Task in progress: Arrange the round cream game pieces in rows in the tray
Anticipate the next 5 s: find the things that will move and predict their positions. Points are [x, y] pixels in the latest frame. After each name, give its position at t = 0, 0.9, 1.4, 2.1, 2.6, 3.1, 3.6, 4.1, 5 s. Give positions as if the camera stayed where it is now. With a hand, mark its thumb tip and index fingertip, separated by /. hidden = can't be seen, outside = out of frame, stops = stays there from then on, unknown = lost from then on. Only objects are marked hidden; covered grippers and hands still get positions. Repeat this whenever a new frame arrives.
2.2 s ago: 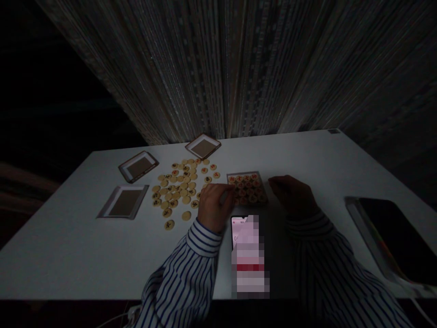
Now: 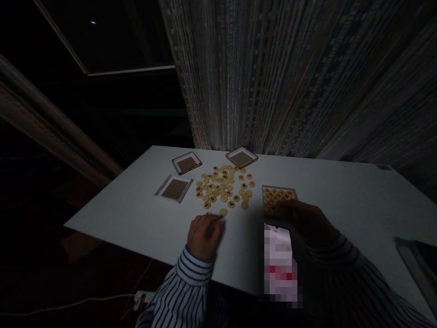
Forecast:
round cream game piece: [208, 215] [208, 216] [208, 216] [214, 215] [226, 215] [237, 215] [249, 215] [254, 212] [264, 209]
left hand: [219, 222]/[220, 218] [207, 220]/[206, 212] [208, 220]/[207, 213] [213, 219]/[209, 213] [225, 220]/[223, 212] [238, 219]/[235, 212] [248, 219]/[247, 210] [255, 218]/[254, 209] [263, 213]/[264, 202]
right hand: [281, 209]/[276, 205] [230, 228]/[227, 225] [229, 227]/[225, 223] [248, 217]/[241, 212] [264, 214]/[257, 209] [277, 215]/[270, 208] [290, 209]/[283, 205] [295, 204]/[287, 201] [297, 203]/[291, 200]

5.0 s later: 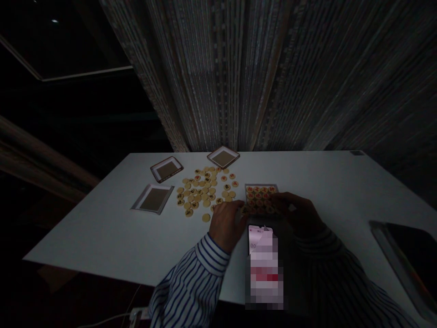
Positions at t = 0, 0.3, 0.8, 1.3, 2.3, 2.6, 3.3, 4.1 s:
left hand: [243, 215]/[243, 204] [248, 213]/[248, 202] [254, 205]/[254, 196] [256, 209]/[257, 202] [249, 204]/[250, 197] [247, 204]/[250, 199] [253, 207]/[255, 203] [256, 208]/[259, 204]
right hand: [275, 201]/[270, 198] [276, 202]/[269, 197] [277, 202]/[270, 198] [272, 203]/[265, 200] [265, 201]/[261, 198] [264, 201]/[260, 200] [261, 205]/[260, 205] [262, 206]/[261, 206]

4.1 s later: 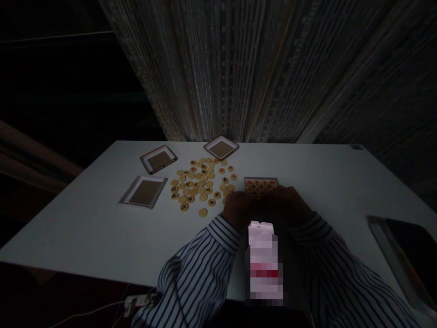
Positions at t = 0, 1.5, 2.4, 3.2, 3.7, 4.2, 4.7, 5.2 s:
left hand: [256, 203]/[259, 198] [255, 205]/[261, 197] [255, 207]/[258, 200] [255, 207]/[258, 201] [256, 208]/[258, 202] [249, 199]/[249, 200] [249, 201]/[251, 200] [236, 200]/[238, 198]
right hand: [262, 200]/[261, 200] [262, 202]/[260, 201] [265, 201]/[265, 202] [272, 200]/[268, 200] [273, 200]/[269, 199] [295, 187]/[287, 185] [293, 188]/[284, 185] [286, 186]/[278, 184]

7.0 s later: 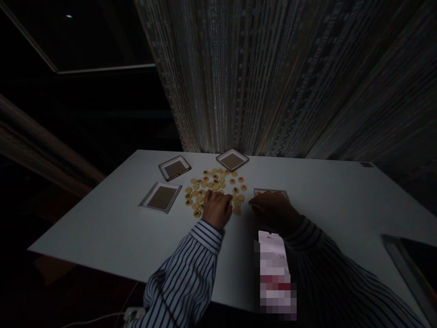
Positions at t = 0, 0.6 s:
right hand: [256, 207]/[249, 204] [263, 206]/[258, 204]

